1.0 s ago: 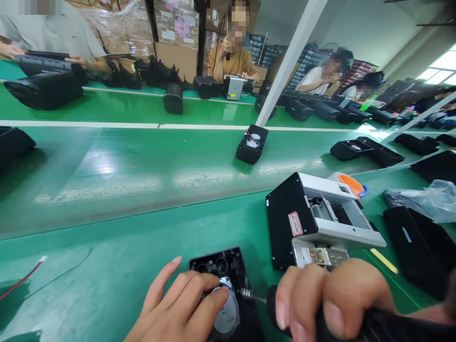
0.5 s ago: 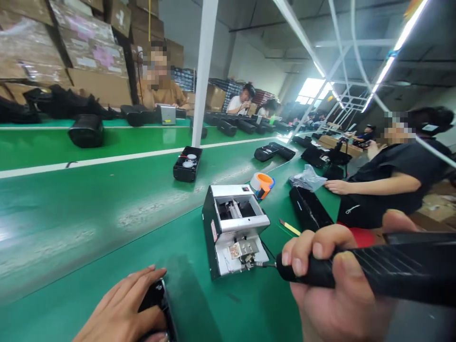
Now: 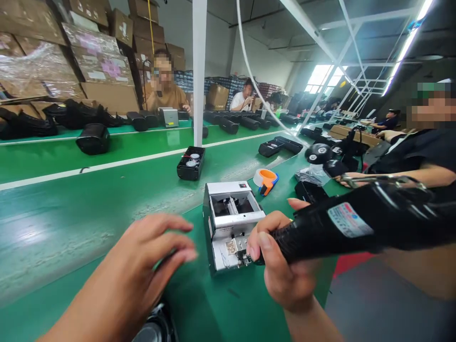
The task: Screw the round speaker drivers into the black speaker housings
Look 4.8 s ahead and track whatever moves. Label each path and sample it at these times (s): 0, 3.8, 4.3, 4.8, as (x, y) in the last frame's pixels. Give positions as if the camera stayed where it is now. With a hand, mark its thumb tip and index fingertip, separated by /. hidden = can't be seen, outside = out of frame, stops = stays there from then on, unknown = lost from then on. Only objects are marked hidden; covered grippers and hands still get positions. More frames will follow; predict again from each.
black electric screwdriver: (349, 224) (335, 232) outside (211, 336)
black speaker housing with round drivers: (155, 328) hidden outside outside
right hand: (262, 228)/(283, 206) (256, 231)/(285, 202) outside (186, 333)/(213, 282)

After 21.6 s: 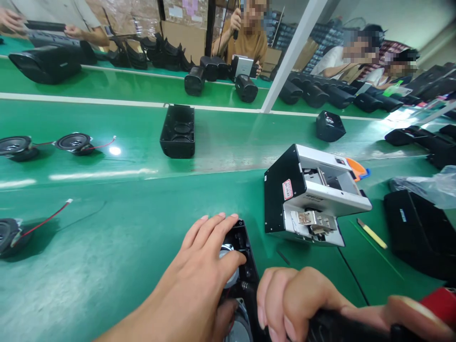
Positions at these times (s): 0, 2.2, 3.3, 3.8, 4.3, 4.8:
black electric screwdriver: (349, 329) (443, 328) hidden (425, 288) outside outside
black speaker housing with round drivers: (239, 285) (228, 276) (230, 277) (224, 267) (218, 257) (221, 269)
left hand: (220, 296)/(243, 272) (206, 239)/(200, 208) (209, 239)/(202, 207) unknown
right hand: (356, 326)/outside (380, 314)/(439, 266) unknown

